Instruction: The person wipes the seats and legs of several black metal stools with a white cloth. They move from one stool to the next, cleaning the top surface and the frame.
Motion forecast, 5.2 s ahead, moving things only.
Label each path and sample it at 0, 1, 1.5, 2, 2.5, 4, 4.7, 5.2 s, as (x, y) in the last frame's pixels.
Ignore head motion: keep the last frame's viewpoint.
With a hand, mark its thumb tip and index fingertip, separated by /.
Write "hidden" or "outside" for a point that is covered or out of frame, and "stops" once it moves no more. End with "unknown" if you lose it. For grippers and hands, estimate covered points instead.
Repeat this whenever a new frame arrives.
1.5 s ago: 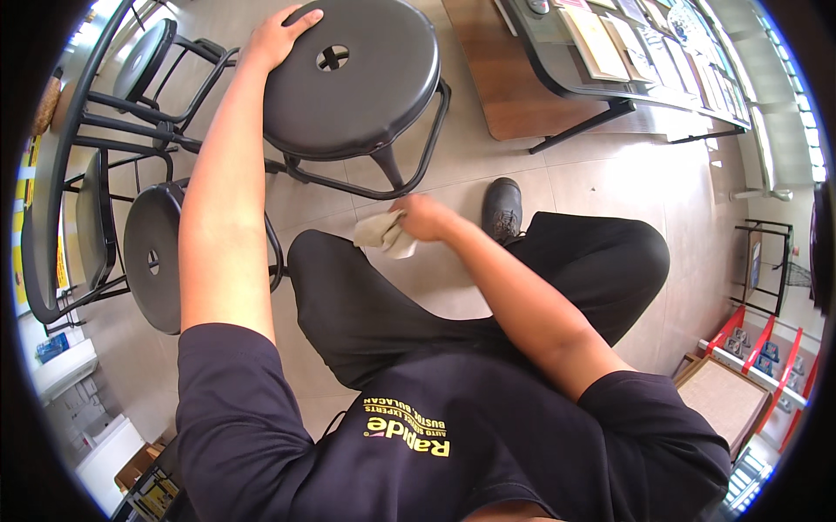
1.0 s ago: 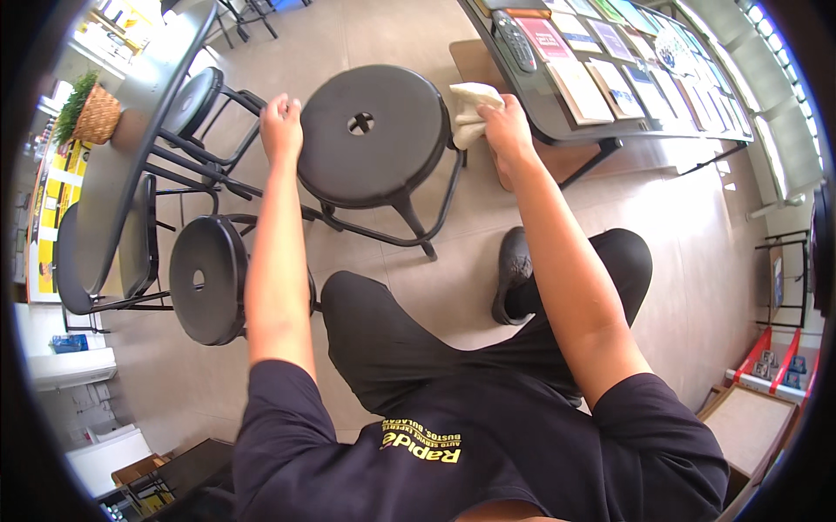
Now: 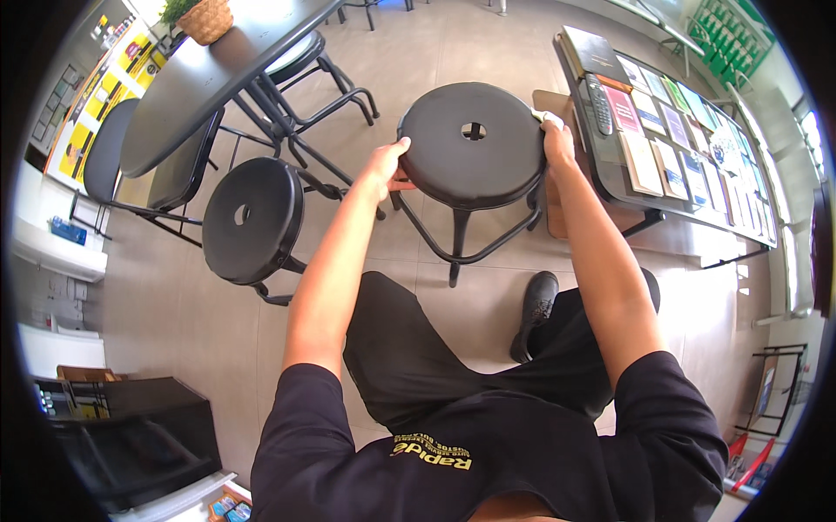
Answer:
black metal stool: (472, 159) (417, 159) (434, 164) (418, 162) (420, 162) (426, 168) (427, 164) (410, 161)
white cloth: (545, 117) (483, 243) (494, 136) (485, 185) (485, 135) (491, 203) (494, 183) (507, 189)
left hand: (405, 137)/(414, 151) (370, 101)/(366, 104) (415, 111)/(412, 88) (413, 122)/(419, 99) (418, 121)/(424, 98) (419, 122)/(424, 98) (421, 122)/(425, 98) (408, 120)/(413, 97)
right hand: (540, 121)/(546, 125) (479, 253)/(488, 241) (496, 156)/(500, 139) (477, 196)/(482, 190) (484, 142)/(481, 137) (484, 220)/(482, 215) (500, 166)/(487, 170) (499, 185)/(496, 195)

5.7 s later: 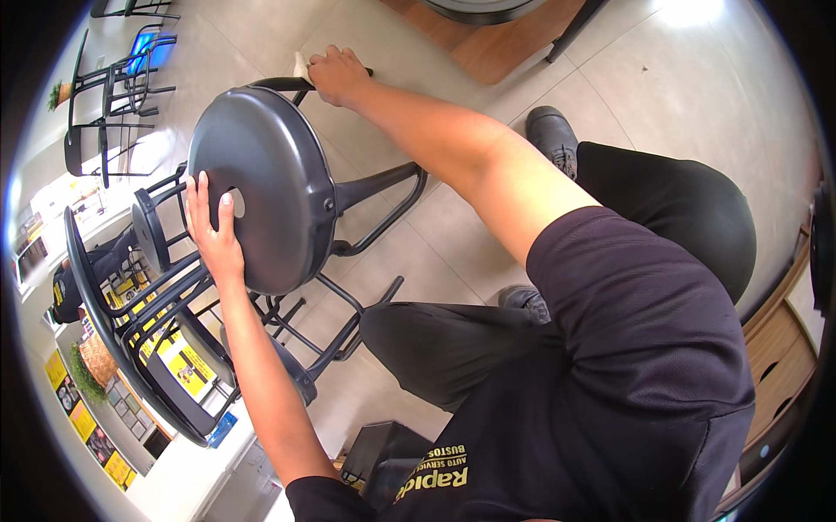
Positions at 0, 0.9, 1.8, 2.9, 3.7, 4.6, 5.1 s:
black metal stool: (277, 191) (277, 190) hidden (283, 176) (294, 182) (326, 196) (348, 189)
white cloth: (302, 68) (333, 109) (326, 73) (370, 54) hidden (458, 145) (467, 133)
right hand: (322, 87)/(316, 79) (328, 89)/(328, 98) (308, 82)/(308, 84) (365, 55)/(361, 64) (360, 51)/(350, 48) (455, 147)/(456, 149) (464, 144)/(467, 140)

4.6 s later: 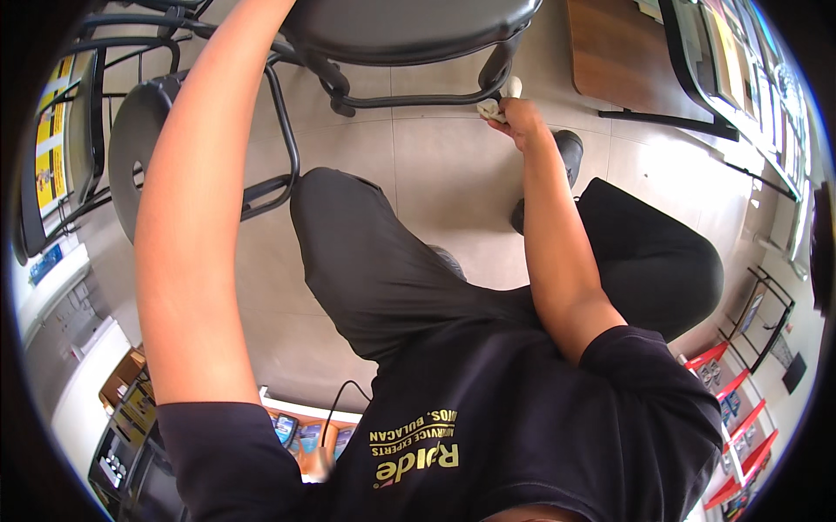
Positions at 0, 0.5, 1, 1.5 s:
black metal stool: (411, 33) (428, 47) (452, 36) (410, 28)
white cloth: (498, 103) (511, 101) (529, 110) (475, 108)
right hand: (497, 102)/(490, 104) (503, 107)/(502, 106) (522, 115)/(516, 105) (473, 104)/(471, 90)

